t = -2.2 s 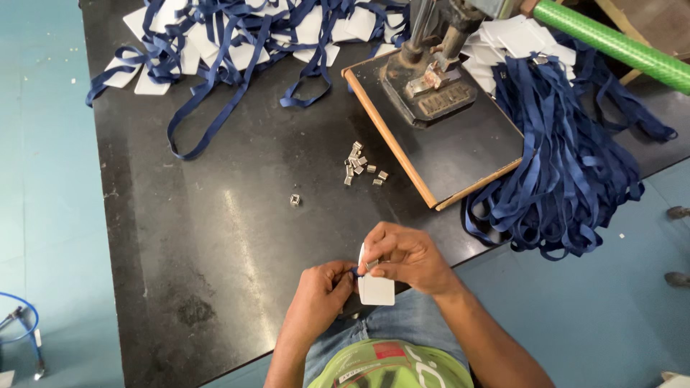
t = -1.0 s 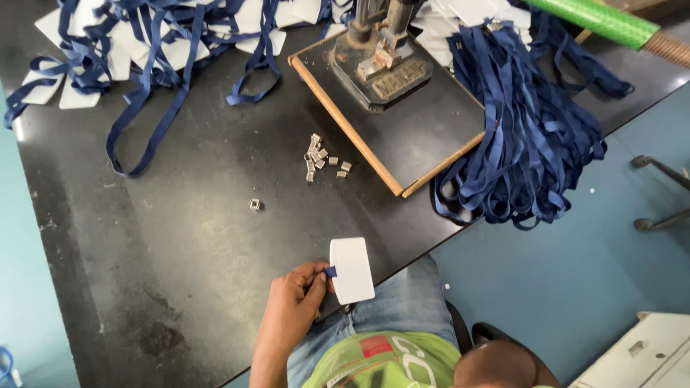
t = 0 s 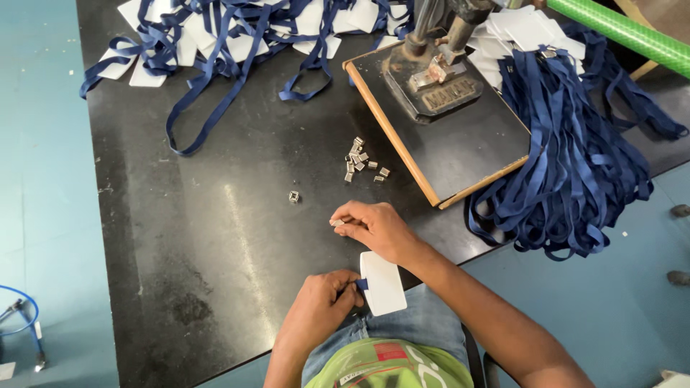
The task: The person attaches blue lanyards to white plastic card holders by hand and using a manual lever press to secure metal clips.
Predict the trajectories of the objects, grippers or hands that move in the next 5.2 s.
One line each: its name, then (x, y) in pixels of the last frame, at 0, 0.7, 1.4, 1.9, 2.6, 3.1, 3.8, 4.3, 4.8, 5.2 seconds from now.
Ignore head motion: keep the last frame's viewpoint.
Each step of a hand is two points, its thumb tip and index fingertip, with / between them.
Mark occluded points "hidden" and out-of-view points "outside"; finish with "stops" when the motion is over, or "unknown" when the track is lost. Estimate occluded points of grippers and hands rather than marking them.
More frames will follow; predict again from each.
white card holder with blue lanyard: (383, 283) (375, 278) (362, 260) (361, 259) (373, 275) (369, 261) (369, 272) (356, 233) (361, 237) (365, 234)
left hand: (352, 289)/(361, 285) (348, 279)/(353, 262) (336, 281)/(338, 262) (342, 291)/(339, 275) (335, 299)/(341, 290) (332, 290)/(318, 255) (338, 274)/(335, 260) (327, 244)/(326, 238) (322, 240)/(319, 238) (325, 239)/(318, 227)
right hand: (340, 232)/(335, 220) (362, 291)/(364, 262) (368, 274)/(357, 259) (364, 292)/(347, 236) (394, 273)/(371, 275) (347, 298)/(344, 284) (351, 273)/(351, 266) (334, 238)/(333, 228) (334, 238)/(325, 227) (341, 239)/(336, 228)

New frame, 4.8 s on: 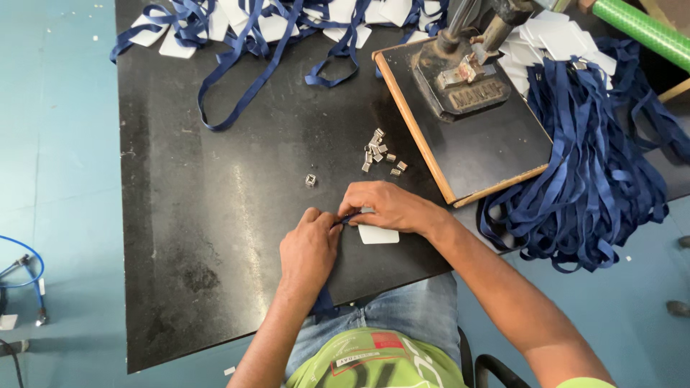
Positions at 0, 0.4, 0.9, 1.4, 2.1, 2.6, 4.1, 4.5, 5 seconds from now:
white card holder with blue lanyard: (377, 226) (381, 224) (381, 230) (379, 226) (380, 226) (393, 254) (484, 71) (495, 66) (488, 64)
green press lever: (650, 33) (650, 33) (650, 33) (650, 33) (650, 33) (650, 33) (650, 33) outside (674, 40)
left hand: (338, 226)/(335, 224) (341, 225)/(335, 212) (342, 222)/(334, 217) (344, 218)/(337, 213) (344, 220)/(334, 218) (359, 240)/(357, 235) (448, 57)/(445, 68) (461, 54)/(455, 65) (451, 56)/(446, 64)
right hand: (351, 225)/(342, 213) (357, 226)/(354, 215) (357, 227)/(355, 219) (357, 223)/(355, 216) (357, 226)/(353, 204) (376, 251)/(373, 231) (574, 40)/(581, 24) outside outside

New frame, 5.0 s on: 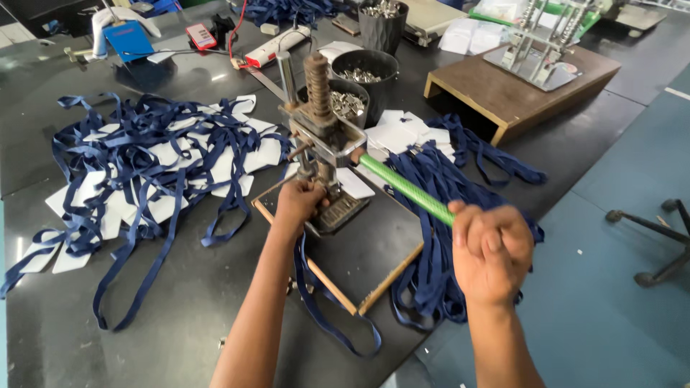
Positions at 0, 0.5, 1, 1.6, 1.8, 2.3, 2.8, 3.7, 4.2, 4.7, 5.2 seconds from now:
white card holder with blue lanyard: (355, 183) (363, 193) (363, 180) (340, 237) (359, 253) (377, 276) (379, 259) (356, 182) (357, 184) stops
small metal clip: hidden hidden hidden (347, 249) (362, 285) (358, 293) (361, 278) (331, 198) hidden hidden hidden
green press lever: (410, 191) (404, 213) (402, 204) (421, 177) (421, 177) (421, 177) (421, 177) (421, 177) (421, 177) (429, 175) (428, 181)
left hand: (323, 188)/(322, 195) (328, 189)/(330, 193) (331, 193)/(332, 199) (339, 252)/(345, 252) (347, 298)/(354, 294) (354, 302)/(364, 306) (354, 282)/(361, 289) (327, 198)/(329, 200) (331, 190)/(327, 200) (334, 187)/(331, 196) (333, 197)/(329, 199)
right hand: (496, 238)/(483, 229) (475, 278)/(468, 273) (468, 261)/(464, 265) (394, 259)/(374, 235) (407, 270)/(388, 250) (400, 292)/(401, 280) (400, 281)/(398, 272) (353, 229)/(364, 189) (587, 203)/(524, 176) (527, 224)/(507, 216) (524, 227)/(509, 207)

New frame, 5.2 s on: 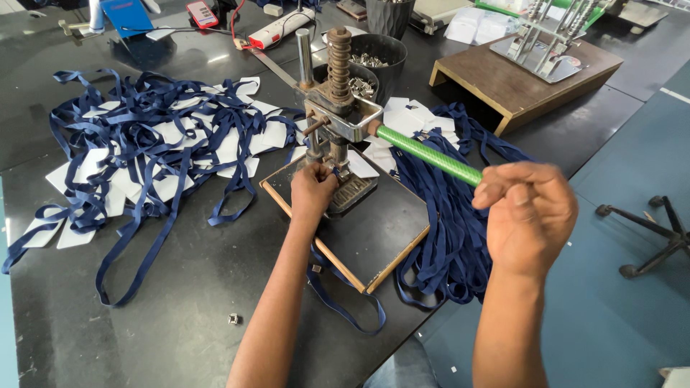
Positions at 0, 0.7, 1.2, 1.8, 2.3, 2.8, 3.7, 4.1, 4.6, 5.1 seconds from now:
white card holder with blue lanyard: (361, 164) (367, 174) (364, 177) (364, 170) (387, 231) (404, 265) (413, 275) (395, 380) outside (429, 319)
small metal clip: hidden hidden hidden (335, 174) (373, 268) (392, 306) (395, 318) (369, 332) (376, 343) hidden
green press lever: (431, 156) (414, 200) (417, 200) (441, 158) stops
left hand: (332, 176)/(328, 179) (333, 178)/(329, 182) (332, 178)/(329, 181) (337, 182)/(339, 186) (363, 270)/(375, 263) (376, 312)/(392, 314) (388, 337)/(393, 334) (357, 323)/(361, 311) (355, 332)/(364, 323) (377, 354)/(389, 344)
right hand: (522, 197)/(508, 180) (461, 248)/(458, 244) (483, 244)/(480, 245) (401, 216)/(408, 184) (415, 235)/(406, 223) (421, 286)/(428, 250) (427, 301)/(442, 264) (415, 379)/(423, 378) (422, 368)/(429, 367) (449, 314)/(442, 306)

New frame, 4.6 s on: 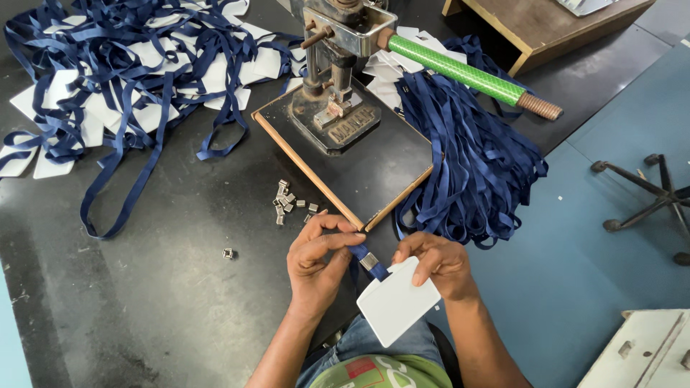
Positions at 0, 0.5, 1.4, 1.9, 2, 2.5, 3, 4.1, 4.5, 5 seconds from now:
white card holder with blue lanyard: (398, 302) (421, 242) hidden hidden hidden hidden hidden hidden hidden hidden
white card holder with blue lanyard: (154, 115) (154, 115) (154, 115) (154, 115) (154, 115) (154, 115) (185, 94) hidden (280, 332) (136, 257)
left hand: (349, 250)/(359, 239) (369, 272)/(381, 262) (345, 281)/(352, 274) (195, 131)/(199, 126) (202, 122)/(205, 116) (211, 91)/(192, 92) (231, 87)/(187, 78) (79, 69)/(112, 5) (303, 283)/(291, 225) (165, 280)/(190, 268)
right hand: (411, 284)/(417, 283) (440, 239)/(434, 232) (426, 89)/(430, 67) (315, 299)/(316, 292) (320, 289)/(319, 285) (324, 284)/(327, 281) (323, 284)/(327, 280) (350, 272)/(343, 236) (321, 289)/(320, 223) (341, 325)/(331, 291)

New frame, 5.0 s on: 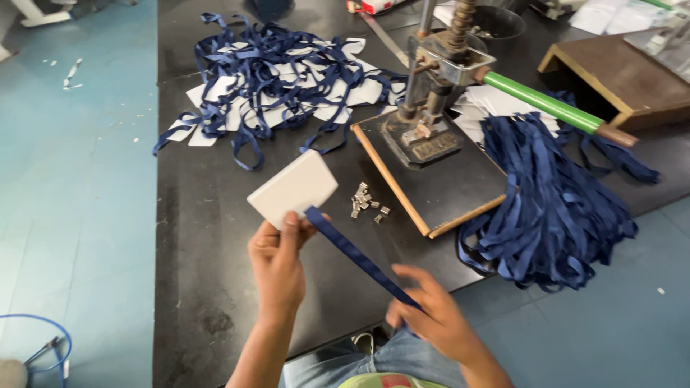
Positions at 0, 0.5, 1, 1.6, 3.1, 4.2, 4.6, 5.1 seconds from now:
white card holder with blue lanyard: (293, 191) (378, 240) (394, 251) (351, 228) (365, 243) (372, 241) (370, 240) (357, 231)
left hand: (296, 218)/(311, 217) (363, 265)/(380, 259) (376, 272)/(390, 264) (340, 252)/(355, 245) (356, 264)/(368, 260) (362, 263)/(375, 263) (362, 262)/(373, 259) (348, 252)/(360, 247)
right hand: (405, 310)/(401, 280) (466, 301)/(458, 283) (404, 291)/(402, 283) (475, 326)/(474, 323) (399, 296)/(394, 291) (392, 271)/(376, 268) (386, 282)/(379, 278) (417, 314)/(412, 316)

